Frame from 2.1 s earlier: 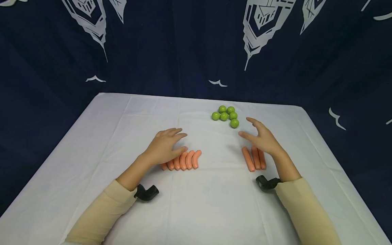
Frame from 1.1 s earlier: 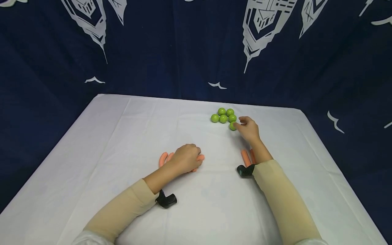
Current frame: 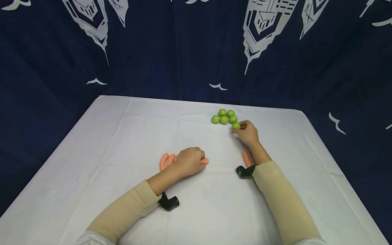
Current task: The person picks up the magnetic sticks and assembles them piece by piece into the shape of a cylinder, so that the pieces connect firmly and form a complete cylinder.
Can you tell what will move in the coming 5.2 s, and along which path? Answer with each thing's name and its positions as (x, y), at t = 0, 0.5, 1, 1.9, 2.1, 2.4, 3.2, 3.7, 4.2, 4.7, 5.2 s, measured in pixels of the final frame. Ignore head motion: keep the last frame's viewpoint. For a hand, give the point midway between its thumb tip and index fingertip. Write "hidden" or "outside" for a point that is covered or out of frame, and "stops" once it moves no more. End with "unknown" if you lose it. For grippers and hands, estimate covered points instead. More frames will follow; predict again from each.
green magnetic ball: (236, 127) (235, 126) (233, 132) (227, 143) (226, 145) (225, 147) stops
curved pink magnetic stick: (203, 161) (202, 151) (203, 147) (210, 145) (211, 146) (212, 147) (214, 147) (215, 147) (214, 146) (211, 146) (210, 146)
left hand: (206, 163) (208, 152) (209, 147) (216, 146) (218, 146) (219, 148) (220, 148) (222, 148) (221, 146) (207, 151) (196, 160)
right hand: (241, 127) (239, 127) (237, 131) (231, 143) (229, 145) (228, 147) stops

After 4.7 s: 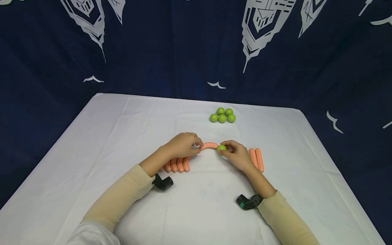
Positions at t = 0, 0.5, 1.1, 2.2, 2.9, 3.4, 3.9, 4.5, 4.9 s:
curved pink magnetic stick: (209, 145) (208, 145) (208, 145) (209, 145) (209, 144) (209, 144) (209, 146) (208, 150) (206, 153)
curved pink magnetic stick: (186, 163) (186, 162) (195, 161) (208, 160) (214, 161) (215, 160) (216, 161) (221, 163) (222, 165)
left hand: (205, 149) (194, 159) (198, 161) (211, 163) (217, 164) (217, 164) (219, 166) (215, 150) (214, 151)

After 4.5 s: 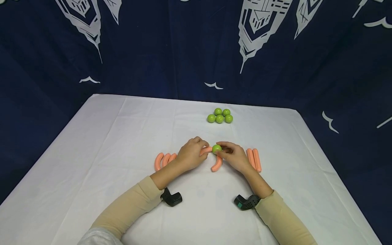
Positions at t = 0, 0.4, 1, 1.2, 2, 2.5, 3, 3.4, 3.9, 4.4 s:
green magnetic ball: (216, 149) (214, 150) (211, 151) (208, 148) (207, 151) (202, 148) (198, 147) (195, 145) stops
curved pink magnetic stick: (206, 150) (204, 154) (202, 157) (201, 159) (206, 167) (206, 163) (205, 160) (203, 158) stops
curved pink magnetic stick: (218, 163) (219, 165) (221, 164) (220, 159) (218, 153) (214, 149) (211, 146) (208, 143) stops
left hand: (212, 150) (211, 152) (210, 152) (208, 149) (214, 149) (210, 147) (208, 147) (205, 144) stops
right hand: (221, 148) (219, 149) (219, 151) (218, 151) (220, 152) (221, 150) (222, 149) (222, 149) (224, 143) (228, 124)

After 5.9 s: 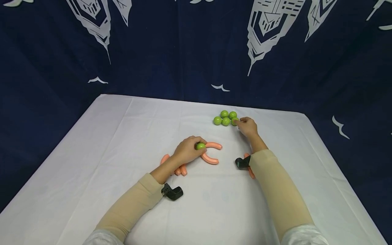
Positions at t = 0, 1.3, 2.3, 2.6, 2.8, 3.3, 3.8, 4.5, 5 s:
green magnetic ball: (235, 121) (238, 125) (231, 138) (229, 142) (227, 146) (226, 149) (225, 148) stops
right hand: (242, 120) (244, 124) (236, 138) (233, 143) (232, 146) stops

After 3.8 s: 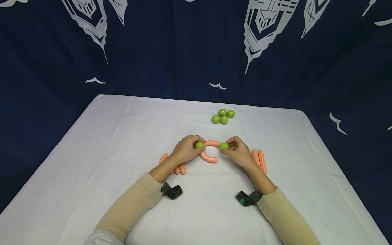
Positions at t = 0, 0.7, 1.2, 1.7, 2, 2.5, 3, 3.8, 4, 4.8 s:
right hand: (228, 147) (227, 144) (227, 144) (232, 133) (235, 125) (237, 117) stops

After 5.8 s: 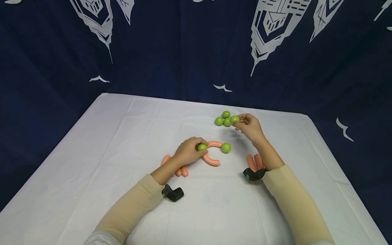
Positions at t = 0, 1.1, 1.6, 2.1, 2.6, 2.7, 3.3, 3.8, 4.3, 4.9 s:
green magnetic ball: (202, 147) (202, 147) (202, 147) (202, 148) (202, 147) (202, 147) (206, 147) (213, 149) (220, 148) (224, 151)
curved pink magnetic stick: (210, 161) (210, 161) (210, 161) (210, 160) (210, 162) (209, 161) (207, 165) (206, 163) (210, 158) (214, 153)
curved pink magnetic stick: (214, 144) (214, 144) (214, 144) (214, 144) (215, 144) (214, 144) (219, 151) (225, 156) (230, 159) (231, 165)
green magnetic ball: (225, 148) (225, 149) (225, 146) (226, 147) (226, 147) (225, 147) (230, 159) (230, 168) (230, 172) (224, 175)
green magnetic ball: (235, 120) (228, 141) (225, 153) (225, 160) (223, 162) (224, 163) (218, 171) (212, 173) (212, 169) (207, 166)
left hand: (212, 148) (212, 148) (212, 148) (212, 148) (212, 147) (212, 148) (215, 148) (217, 148) (217, 153) (220, 153)
right hand: (239, 119) (232, 141) (228, 153) (228, 161) (228, 158) (231, 152) (223, 145) (224, 151) (230, 153) (228, 150)

